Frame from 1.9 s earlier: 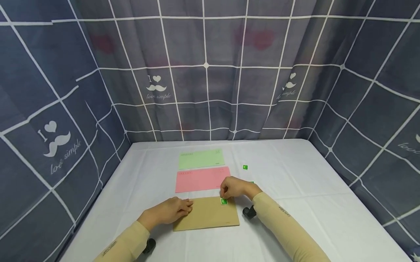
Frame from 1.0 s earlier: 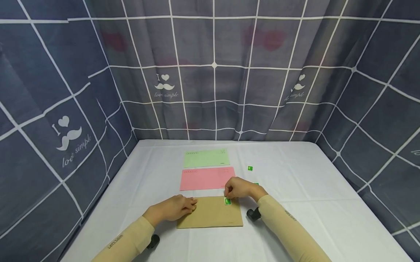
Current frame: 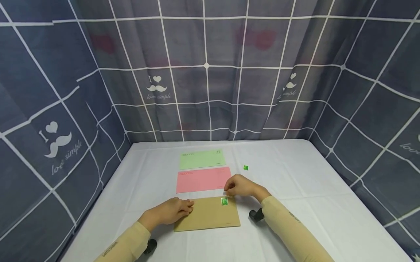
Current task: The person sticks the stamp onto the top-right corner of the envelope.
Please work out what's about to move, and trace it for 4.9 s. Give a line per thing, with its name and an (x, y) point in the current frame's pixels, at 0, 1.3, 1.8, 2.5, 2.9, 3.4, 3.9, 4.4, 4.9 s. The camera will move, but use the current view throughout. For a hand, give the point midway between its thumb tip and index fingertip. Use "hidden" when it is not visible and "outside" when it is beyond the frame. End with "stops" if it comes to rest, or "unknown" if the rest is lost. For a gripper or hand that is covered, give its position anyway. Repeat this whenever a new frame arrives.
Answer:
left hand: (189, 214) (189, 211) (187, 204) (180, 189) (180, 192) stops
right hand: (225, 195) (238, 188) (240, 190) (243, 190) (245, 190) (253, 183) (257, 182) (254, 185) (253, 185)

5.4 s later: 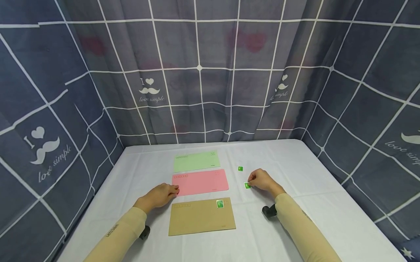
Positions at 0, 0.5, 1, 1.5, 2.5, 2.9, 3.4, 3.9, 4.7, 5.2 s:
green postage stamp: (247, 186) (247, 186) (245, 184) (239, 182) (224, 178) (219, 177) (215, 179) stops
right hand: (248, 186) (248, 186) (247, 184) (241, 182) (226, 177) (222, 177) (216, 178) stops

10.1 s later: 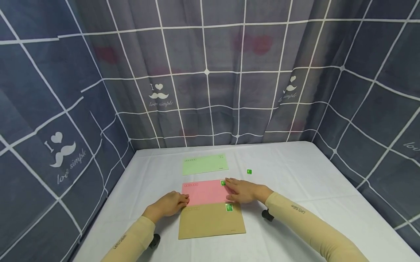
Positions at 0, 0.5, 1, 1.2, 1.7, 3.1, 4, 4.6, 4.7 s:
left hand: (185, 205) (185, 205) (185, 205) (185, 205) (185, 205) (183, 205) (180, 180) stops

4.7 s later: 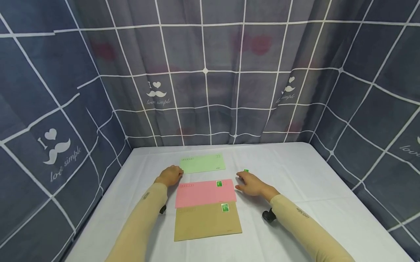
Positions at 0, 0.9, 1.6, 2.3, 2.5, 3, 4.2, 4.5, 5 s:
green postage stamp: (246, 171) (246, 171) (246, 171) (246, 171) (246, 171) (245, 172) (240, 170) (234, 168) (226, 169)
light green envelope: (203, 164) (203, 165) (204, 170) (204, 172) (204, 173) (206, 176) stops
left hand: (179, 178) (180, 183) (179, 186) (180, 190) (180, 191) (180, 194) stops
right hand: (235, 182) (237, 179) (246, 171) (249, 172) (249, 172) (248, 173) (243, 170) (236, 168) (228, 168)

